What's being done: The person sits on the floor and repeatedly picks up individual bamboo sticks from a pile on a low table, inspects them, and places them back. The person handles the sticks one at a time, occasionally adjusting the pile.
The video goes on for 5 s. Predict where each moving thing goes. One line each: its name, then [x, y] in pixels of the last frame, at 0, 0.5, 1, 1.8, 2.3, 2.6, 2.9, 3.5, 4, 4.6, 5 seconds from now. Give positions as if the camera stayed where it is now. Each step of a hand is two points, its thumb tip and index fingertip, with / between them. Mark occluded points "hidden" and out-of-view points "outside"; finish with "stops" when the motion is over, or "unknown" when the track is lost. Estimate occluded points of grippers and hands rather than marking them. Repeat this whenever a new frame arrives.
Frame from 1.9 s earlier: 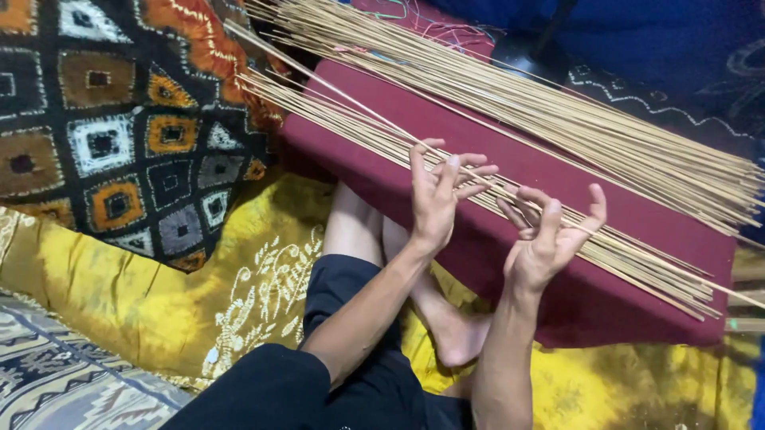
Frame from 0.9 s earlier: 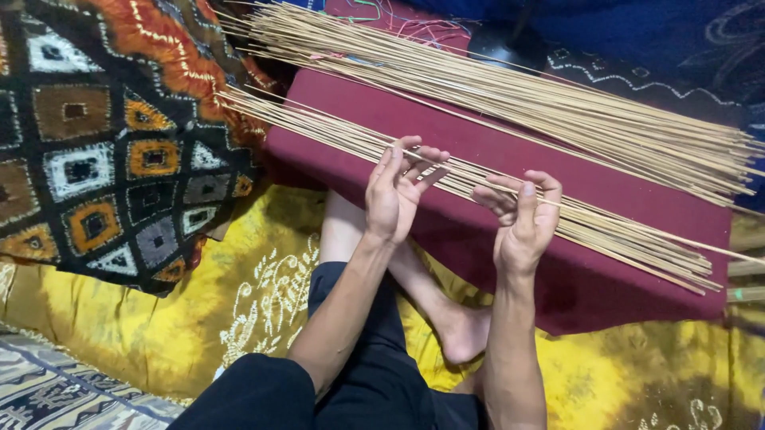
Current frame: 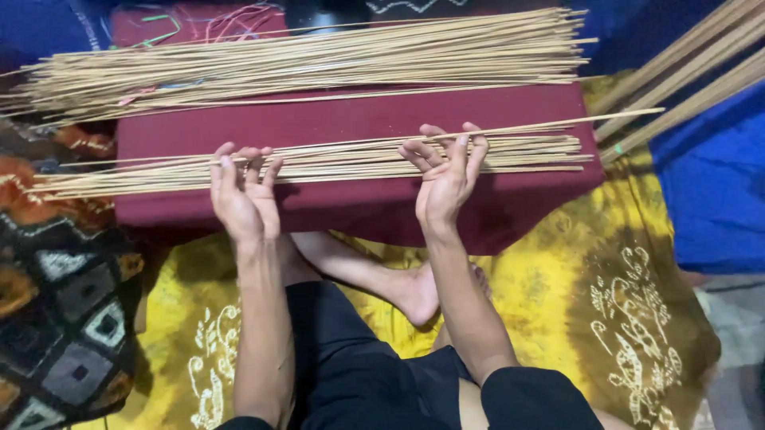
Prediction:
thin bamboo stick: [377, 147] [317, 162] [300, 159] hidden hidden hidden hidden hidden hidden hidden hidden
left hand: [223, 160]/[228, 147] [264, 159]/[268, 150] [338, 150]/[330, 140] [340, 155]/[348, 191] [299, 89]/[310, 115] [318, 93]/[326, 93] [326, 89]/[326, 88] [321, 97]/[325, 97] [322, 101]/[327, 97] stops
right hand: [466, 139]/[467, 128] [448, 143]/[443, 136] [475, 149]/[483, 137] [486, 144]/[476, 165] [396, 84]/[400, 102] [385, 90]/[385, 92] [390, 86]/[386, 83] [392, 91]/[393, 91] stops

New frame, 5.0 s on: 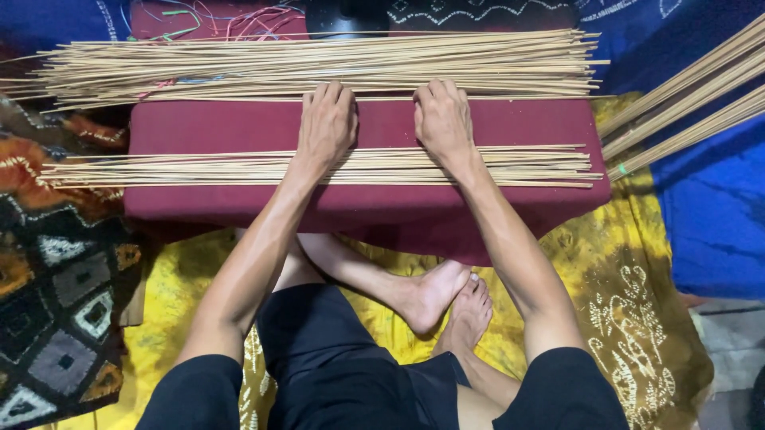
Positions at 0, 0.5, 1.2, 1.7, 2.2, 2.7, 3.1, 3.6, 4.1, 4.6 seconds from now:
thin bamboo stick: [371, 98] [371, 99] [367, 104] [377, 95] [372, 98] [420, 103] [485, 134] [472, 161] [449, 145] [437, 150]
left hand: [352, 113]/[349, 106] [354, 108]/[350, 101] [353, 106]/[350, 105] [348, 108]/[355, 99] [341, 96]/[351, 90] [222, 106]/[226, 95] [309, 150]/[314, 137] [322, 166]/[305, 145] [285, 170]/[260, 148] [287, 167]/[255, 150]
right hand: [418, 107]/[417, 103] [418, 108]/[414, 100] [415, 107]/[414, 105] [418, 103]/[412, 95] [425, 105]/[414, 88] [509, 100]/[484, 95] [448, 135]/[513, 120] [393, 159]/[453, 132] [426, 147]/[475, 123] [479, 133]/[500, 113]

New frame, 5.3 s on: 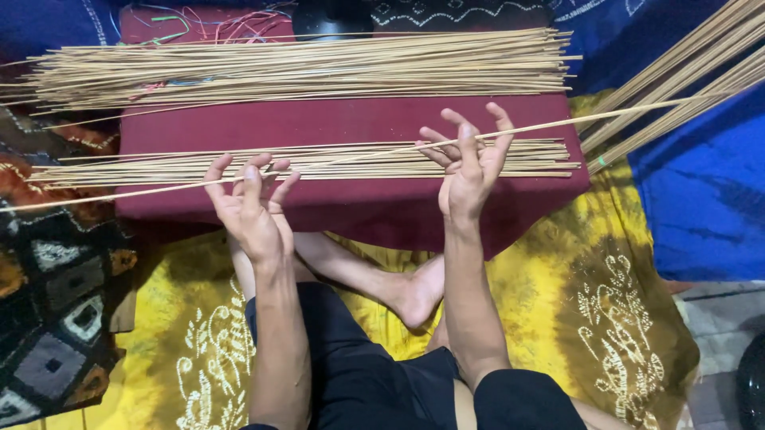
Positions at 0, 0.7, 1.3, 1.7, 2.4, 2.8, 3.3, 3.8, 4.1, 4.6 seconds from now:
thin bamboo stick: [371, 155] [302, 170] [258, 164] [251, 165] [202, 159] [224, 156] [332, 158] [401, 164] [430, 162] [426, 161]
left hand: [247, 168]/[224, 156] [262, 165]/[231, 147] [289, 153]/[261, 138] [278, 153]/[237, 137] [308, 157]/[292, 148] [293, 152]/[274, 139] [320, 156]/[310, 151] [284, 163]/[297, 150] [279, 167]/[293, 154] [278, 168]/[294, 148]
right hand: [469, 125]/[494, 108] [461, 134]/[471, 120] [464, 138]/[472, 121] [455, 143]/[459, 125] [452, 149]/[459, 132] [479, 145]/[498, 128] [429, 156]/[458, 130] [446, 149]/[437, 139] [451, 147]/[425, 147] [435, 148]/[412, 155]

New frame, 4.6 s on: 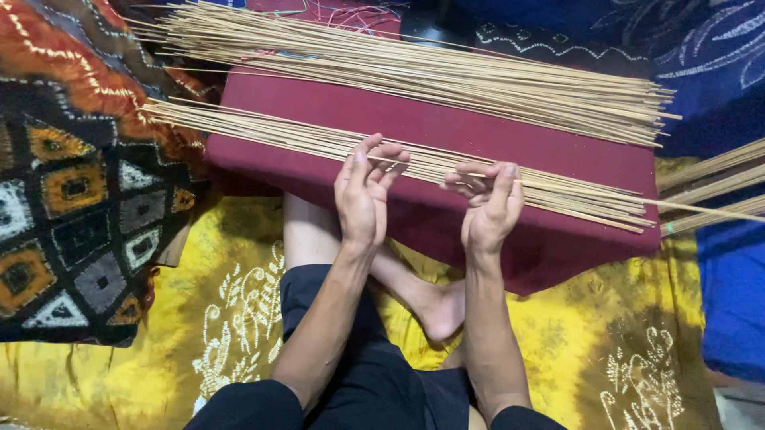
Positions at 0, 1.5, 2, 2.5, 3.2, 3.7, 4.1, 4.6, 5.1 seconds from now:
thin bamboo stick: hidden hidden hidden hidden [476, 96] [502, 119] [509, 154] [535, 156] [550, 155]
left hand: [359, 151]/[378, 136] [383, 148]/[399, 155] [414, 145]/[419, 180] [439, 89]/[441, 98] [458, 93]/[449, 90] [370, 96]/[333, 94] [386, 135]/[376, 124] [331, 134]/[312, 118] [367, 142]/[357, 125]
right hand: [514, 168]/[488, 170] [530, 179]/[494, 192] [521, 167]/[496, 196] [509, 101]/[513, 96] [535, 111]/[535, 108] [598, 138]/[661, 160] [500, 145]/[563, 139] [547, 149]/[597, 148] [489, 145]/[558, 144]

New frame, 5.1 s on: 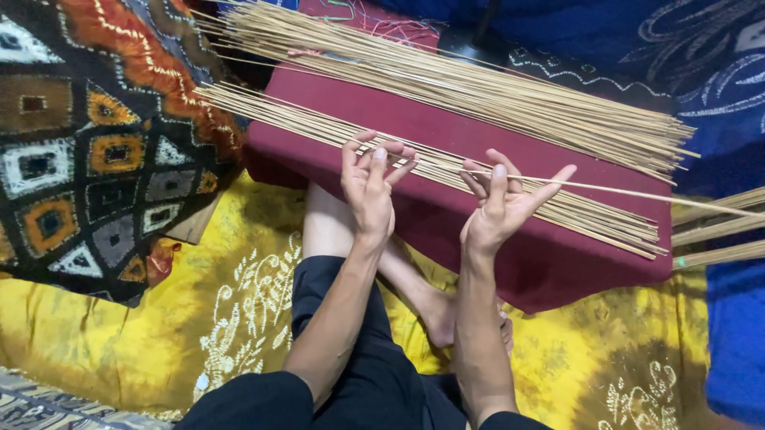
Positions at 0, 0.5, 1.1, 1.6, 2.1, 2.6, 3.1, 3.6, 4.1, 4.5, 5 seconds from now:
thin bamboo stick: [562, 183] [570, 174] [538, 175] [494, 174] [459, 170] [443, 168] [390, 153] [351, 136] [314, 114] [312, 115] [311, 123]
left hand: [380, 151]/[372, 133] [350, 145]/[311, 117] [379, 146]/[319, 116] [383, 152]/[318, 124] [378, 149]/[310, 125] [377, 147]/[312, 119] [377, 141]/[319, 109] [372, 136]/[298, 105] [381, 140]/[311, 105] [376, 143]/[308, 110] [362, 140]/[295, 110]
right hand: [501, 167]/[571, 174] [501, 165]/[561, 158] [506, 163]/[549, 152] [513, 171]/[534, 155] [511, 173]/[525, 157] [518, 177]/[534, 159] [529, 179]/[541, 163] [529, 181]/[541, 165] [532, 190]/[546, 177] [528, 192]/[543, 182] [541, 197]/[539, 177]

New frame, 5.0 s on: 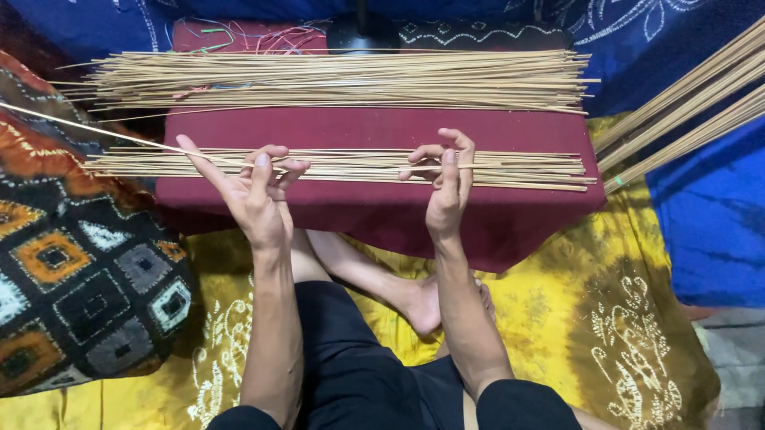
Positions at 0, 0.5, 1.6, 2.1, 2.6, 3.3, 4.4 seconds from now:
thin bamboo stick: [197, 153] [203, 157] [217, 144] [250, 140] [330, 162] [401, 166] [430, 164]
left hand: [261, 153]/[183, 145] [268, 156]/[190, 145] [269, 153]/[255, 140] [280, 138]/[261, 130] [294, 146]/[283, 140] [322, 153]/[339, 141] [318, 160]/[330, 134]
right hand: [451, 155]/[445, 137] [456, 156]/[460, 156] [518, 149]/[504, 134] [522, 147]/[524, 127] [480, 146]/[495, 132] [427, 149]/[453, 135] [408, 155]/[425, 140]

